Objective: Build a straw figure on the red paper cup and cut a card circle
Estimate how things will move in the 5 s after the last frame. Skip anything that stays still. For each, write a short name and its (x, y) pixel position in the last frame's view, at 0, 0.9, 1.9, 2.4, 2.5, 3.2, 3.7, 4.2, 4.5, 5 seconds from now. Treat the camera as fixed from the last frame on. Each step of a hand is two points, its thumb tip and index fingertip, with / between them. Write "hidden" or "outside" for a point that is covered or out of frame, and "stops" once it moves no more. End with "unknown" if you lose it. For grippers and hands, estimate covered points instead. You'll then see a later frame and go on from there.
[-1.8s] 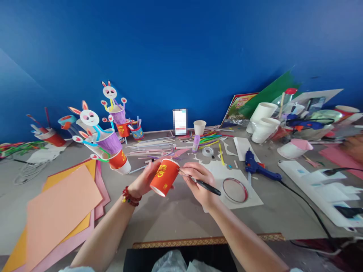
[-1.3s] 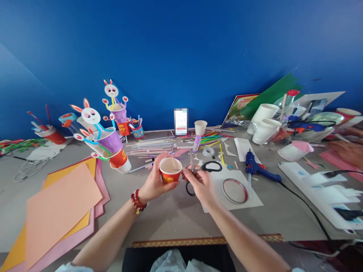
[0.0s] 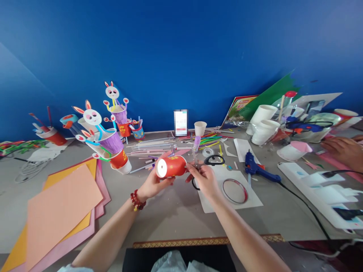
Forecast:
red paper cup: (171, 166) (166, 168) (166, 175) (170, 184) (172, 183) (169, 181) (167, 187) (170, 177) stops
black-handled scissors: (200, 167) (199, 180) (202, 176) (204, 177) (202, 174) (198, 178) (194, 191) (195, 171) (203, 173) (201, 179)
left hand: (174, 177)/(173, 160) (165, 167)/(169, 167) (144, 157)/(175, 160) (168, 184)/(178, 165) (170, 184)/(177, 164) (173, 177)/(175, 161) (173, 178)/(179, 171) (175, 177)/(172, 157) (172, 172)/(170, 157) (174, 177)/(171, 158)
right hand: (188, 164)/(185, 170) (183, 176)/(179, 178) (186, 173)/(181, 174) (188, 173)/(184, 174) (188, 172)/(184, 173) (183, 174)/(183, 180) (182, 181)/(180, 187) (182, 169)/(184, 178) (189, 169)/(190, 177) (185, 173)/(188, 181)

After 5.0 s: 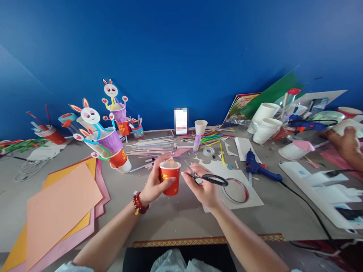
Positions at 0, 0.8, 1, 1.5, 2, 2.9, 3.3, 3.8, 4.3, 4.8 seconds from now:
red paper cup: (171, 178) (173, 171) (173, 172) (173, 172) (170, 181) (169, 169) (169, 170) (169, 171) (166, 169) (163, 168)
black-handled scissors: (201, 178) (196, 173) (195, 175) (196, 172) (199, 174) (200, 171) (199, 177) (199, 187) (194, 174) (196, 169)
left hand: (174, 177)/(170, 158) (175, 178)/(171, 166) (175, 179)/(176, 171) (174, 178)/(174, 170) (174, 173)/(175, 160) (174, 179)/(172, 158) (168, 168)/(176, 168) (168, 168)/(177, 166) (172, 178)/(166, 159) (168, 176)/(162, 159)
right hand: (185, 173)/(188, 181) (187, 166)/(188, 174) (187, 166)/(189, 172) (185, 167)/(187, 175) (185, 170)/(185, 175) (186, 168)/(187, 172) (181, 178)/(182, 185) (182, 184)/(180, 188) (180, 175)/(185, 182) (183, 170)/(183, 174)

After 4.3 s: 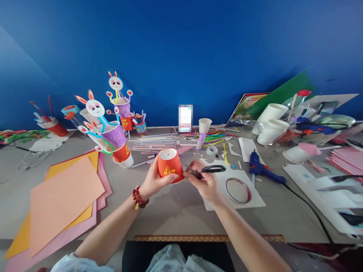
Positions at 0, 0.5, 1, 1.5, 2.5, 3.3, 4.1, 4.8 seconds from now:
red paper cup: (170, 165) (167, 165) (171, 173) (176, 171) (175, 177) (175, 172) (175, 170) (171, 166)
black-handled scissors: (200, 172) (202, 167) (206, 171) (211, 170) (205, 177) (215, 169) (207, 174) (208, 173)
left hand: (177, 175)/(171, 156) (173, 173)/(167, 156) (182, 186)/(172, 162) (173, 170)/(175, 155) (182, 177)/(181, 159) (174, 170)/(173, 149) (177, 176)/(173, 156) (176, 171)/(169, 155)
right hand: (185, 172)/(190, 180) (188, 168)/(187, 172) (190, 167)/(195, 176) (195, 166)/(195, 172) (189, 172)/(188, 177) (201, 163)/(200, 168) (192, 168)/(190, 171) (194, 169)/(190, 171)

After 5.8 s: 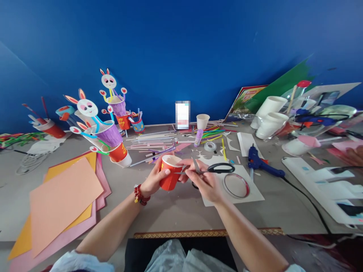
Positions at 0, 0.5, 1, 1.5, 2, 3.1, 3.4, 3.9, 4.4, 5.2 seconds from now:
red paper cup: (170, 171) (178, 178) (174, 175) (172, 176) (170, 163) (168, 159) (170, 172) (165, 159) (165, 163) (169, 171)
black-handled scissors: (204, 172) (207, 165) (203, 169) (202, 172) (202, 169) (201, 170) (197, 179) (197, 168) (197, 171) (197, 168)
right hand: (188, 170)/(187, 176) (193, 162)/(194, 170) (187, 167)/(182, 166) (185, 169)/(180, 164) (187, 165)/(185, 171) (186, 166)/(185, 169) (183, 172)/(182, 178) (185, 163)/(183, 168) (182, 167)/(180, 171) (183, 165)/(184, 172)

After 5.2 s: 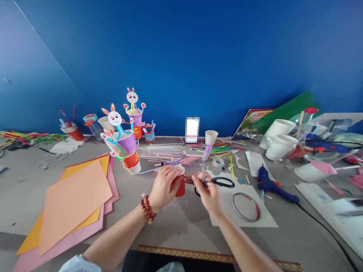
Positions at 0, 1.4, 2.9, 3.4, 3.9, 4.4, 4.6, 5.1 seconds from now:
red paper cup: (178, 181) (183, 187) (188, 167) (191, 167) (192, 165) (187, 163) stops
black-handled scissors: (206, 181) (205, 184) (207, 191) (208, 187) (209, 184) (209, 193) (209, 190) (207, 185)
left hand: (180, 178)/(185, 176) (182, 181)/(188, 178) (182, 179)/(185, 179) (184, 179)/(185, 181) (186, 179)/(186, 182) (184, 177)/(183, 179) (185, 179)/(184, 181) (187, 181)/(187, 180)

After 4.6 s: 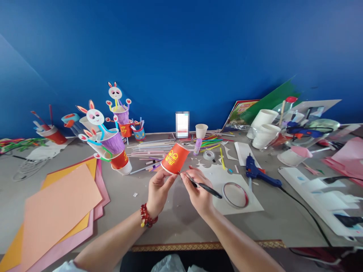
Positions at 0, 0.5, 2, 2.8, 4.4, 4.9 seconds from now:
red paper cup: (175, 159) (176, 159) (178, 161) (179, 161) (168, 166) (169, 171)
black-handled scissors: (199, 184) (198, 179) (194, 186) (197, 179) (201, 174) (204, 173)
left hand: (176, 175)/(175, 177) (178, 176)/(178, 176) (177, 174)/(176, 178) (178, 174)/(177, 176) (175, 179)/(163, 159) (173, 179)/(161, 162)
right hand: (184, 175)/(182, 181) (186, 171)/(184, 176) (182, 175)/(181, 180) (183, 172)/(184, 179) (187, 171)/(186, 174) (190, 169)/(186, 169)

